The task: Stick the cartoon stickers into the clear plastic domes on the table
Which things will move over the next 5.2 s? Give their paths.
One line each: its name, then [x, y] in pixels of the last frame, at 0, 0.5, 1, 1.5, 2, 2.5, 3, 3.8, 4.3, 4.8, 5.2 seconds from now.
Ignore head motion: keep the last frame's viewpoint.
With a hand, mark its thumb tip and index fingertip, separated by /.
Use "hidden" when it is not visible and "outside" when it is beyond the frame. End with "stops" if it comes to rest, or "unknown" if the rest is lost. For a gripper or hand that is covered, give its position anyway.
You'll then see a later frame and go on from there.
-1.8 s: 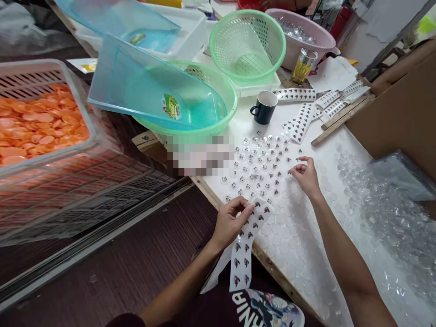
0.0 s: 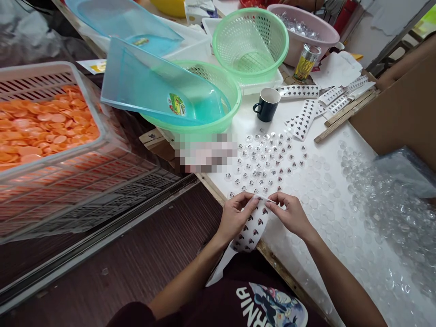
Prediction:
white cartoon sticker strip: [252, 227] [257, 221] [257, 223] [256, 223] [256, 222] [256, 223] [256, 223] [257, 222] [258, 223] [262, 221] [262, 222]
right hand: [267, 202]/[267, 206] [274, 194]/[274, 188] [307, 164]/[320, 156] [317, 155]/[325, 146] [327, 149]/[330, 146] [323, 159]/[323, 160] [326, 155]/[325, 154] [273, 200]/[273, 200] [269, 190]/[276, 177] [319, 159]/[330, 153] [311, 160]/[317, 151]

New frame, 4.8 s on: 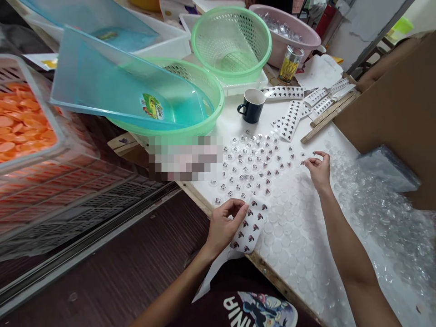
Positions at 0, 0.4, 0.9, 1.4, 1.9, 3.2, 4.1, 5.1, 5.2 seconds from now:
right hand: [306, 160]/[317, 153] [299, 162]/[304, 152] [310, 158]/[308, 160] [305, 165]/[306, 160] [263, 201]/[265, 194] [291, 177]/[303, 165] [323, 163]/[328, 157] [313, 176]/[316, 173] [314, 175]/[317, 173]

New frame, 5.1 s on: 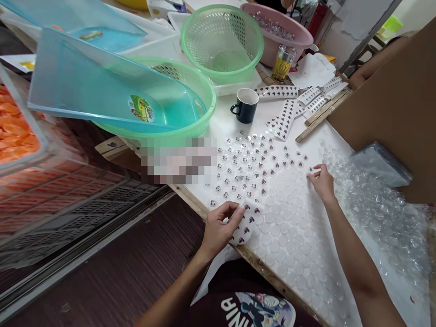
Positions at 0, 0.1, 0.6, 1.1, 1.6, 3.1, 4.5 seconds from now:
white cartoon sticker strip: [245, 225] [245, 225] [243, 225] [240, 232] [241, 232] [244, 229] [237, 242]
right hand: [308, 174]/[311, 171] [309, 173]/[312, 171] [262, 198]/[260, 195] [251, 209]/[253, 216] [259, 198]/[262, 188] [306, 162]/[307, 160] [255, 211]/[254, 212]

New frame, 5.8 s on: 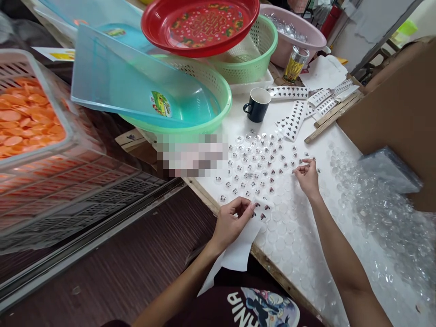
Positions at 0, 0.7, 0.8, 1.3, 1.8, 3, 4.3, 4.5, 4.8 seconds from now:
right hand: [295, 171]/[302, 162] [310, 166]/[312, 166] [307, 170]/[308, 173] [304, 174]/[305, 171] [267, 205]/[268, 209] [285, 177]/[292, 169] [295, 172]/[295, 175] [291, 174]/[291, 177] [288, 176]/[288, 178]

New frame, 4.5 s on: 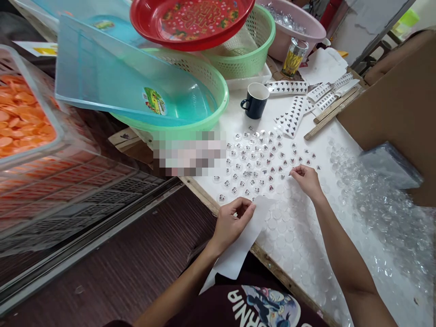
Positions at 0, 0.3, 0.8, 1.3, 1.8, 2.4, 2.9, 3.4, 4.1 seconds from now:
small cartoon sticker: hidden hidden hidden [258, 209] [262, 210] [267, 211] [266, 213] [262, 211] [288, 188]
left hand: [254, 206]/[252, 213] [253, 206]/[252, 213] [253, 206]/[252, 213] [254, 205]/[253, 210] [256, 207]/[252, 212] [258, 207]/[250, 216] [257, 206]/[251, 216] [259, 210]/[252, 219] [256, 213]/[247, 224]
right hand: [291, 171]/[291, 174] [288, 173]/[288, 175] [288, 172]/[289, 167] [265, 209]/[265, 205] [263, 213]/[264, 215] [270, 211]/[268, 212] [270, 213]/[267, 214] [264, 212]/[269, 198] [292, 187]/[303, 178]

